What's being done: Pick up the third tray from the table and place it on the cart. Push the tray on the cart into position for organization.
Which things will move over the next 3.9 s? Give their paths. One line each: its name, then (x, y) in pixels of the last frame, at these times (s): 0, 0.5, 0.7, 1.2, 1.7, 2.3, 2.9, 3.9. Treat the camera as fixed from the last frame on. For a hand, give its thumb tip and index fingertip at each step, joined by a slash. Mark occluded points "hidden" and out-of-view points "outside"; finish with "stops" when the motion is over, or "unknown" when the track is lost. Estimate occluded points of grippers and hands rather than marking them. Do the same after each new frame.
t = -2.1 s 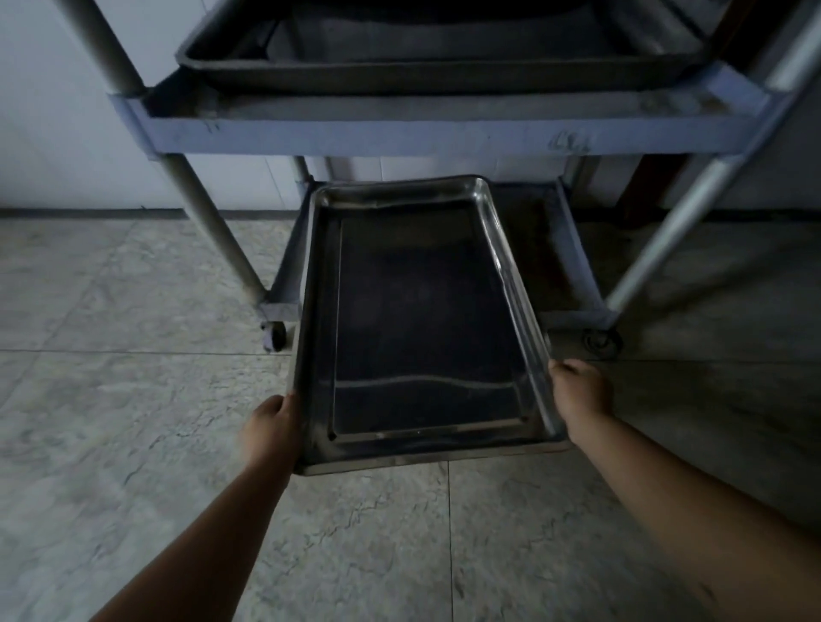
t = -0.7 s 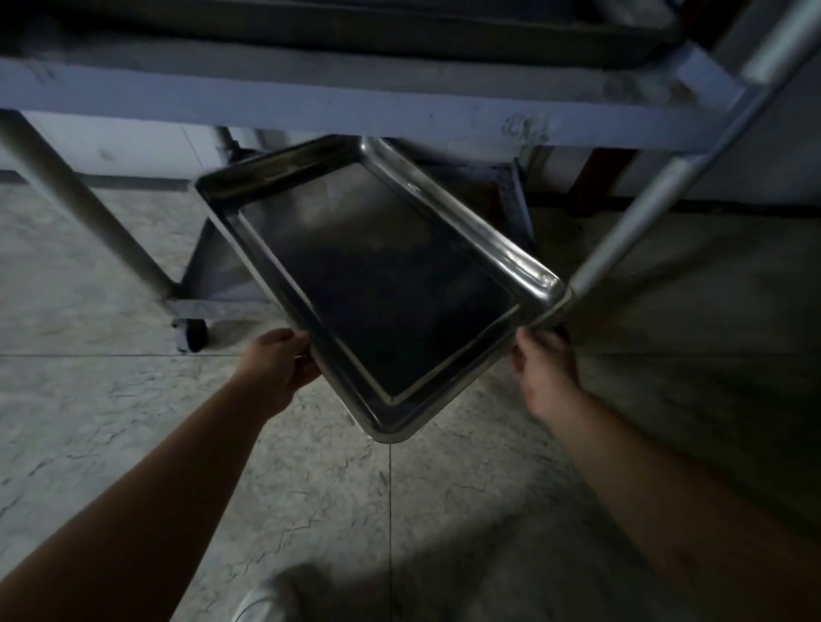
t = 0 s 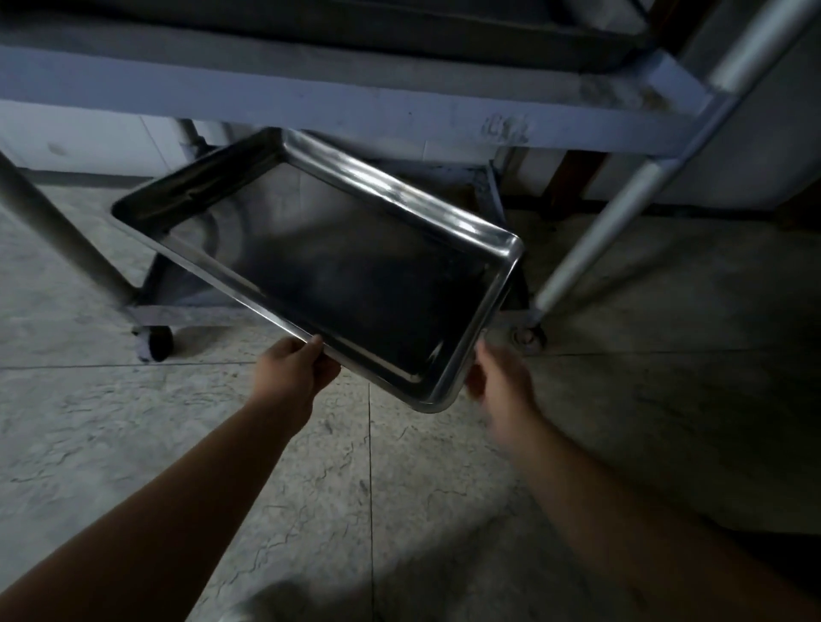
shiny steel tray: (333, 263) (330, 230) (324, 227) (333, 218) (341, 216) stops
left hand: (313, 342)/(322, 347) (333, 300)/(340, 304) (337, 291)/(342, 298) (374, 292)/(373, 302) (392, 330)/(368, 310) (365, 371)/(305, 213) unknown
right hand: (478, 340)/(469, 355) (469, 360)/(463, 362) (488, 334)/(483, 336) (501, 298)/(496, 307) (425, 376)/(450, 335) (443, 440)/(499, 292) unknown

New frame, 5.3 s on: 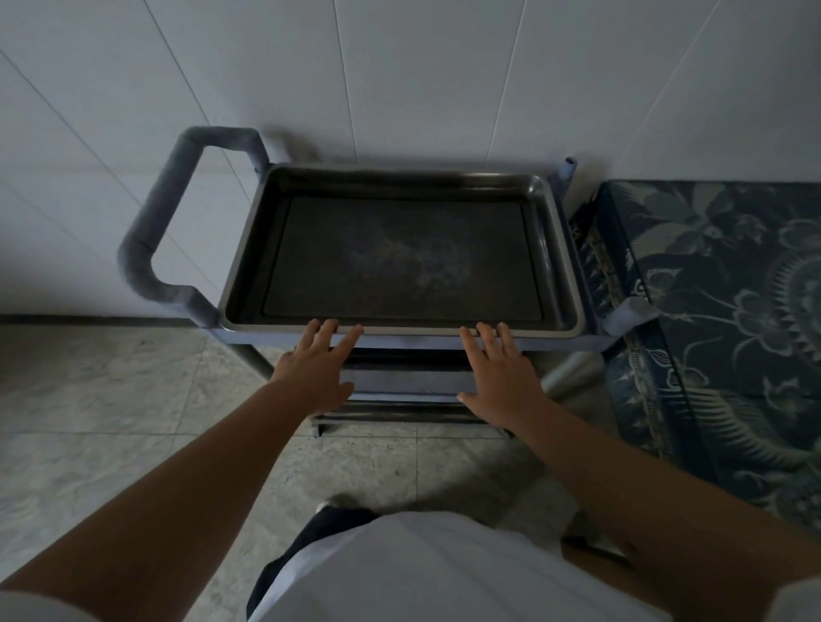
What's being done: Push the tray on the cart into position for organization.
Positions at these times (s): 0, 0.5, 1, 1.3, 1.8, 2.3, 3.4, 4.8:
shiny steel tray: (408, 412) (408, 412) (408, 412) (408, 412) (408, 412) (408, 412) (408, 412) (403, 390)
dark steel tray: (408, 360) (408, 360) (408, 360) (408, 360) (394, 340) (394, 344) (384, 365) (384, 365)
left hand: (355, 384)/(356, 319) (374, 429)/(368, 365) (372, 426)/(365, 379) (376, 399)/(369, 355) (367, 406)/(363, 364) (362, 416)/(355, 376) (366, 462)/(359, 424) (363, 438)/(365, 411)
right hand: (455, 394)/(467, 327) (436, 444)/(446, 374) (421, 420)/(438, 367) (418, 396)/(431, 348) (412, 408)/(423, 366) (402, 419)/(418, 378) (398, 462)/(405, 423) (403, 454)/(401, 414)

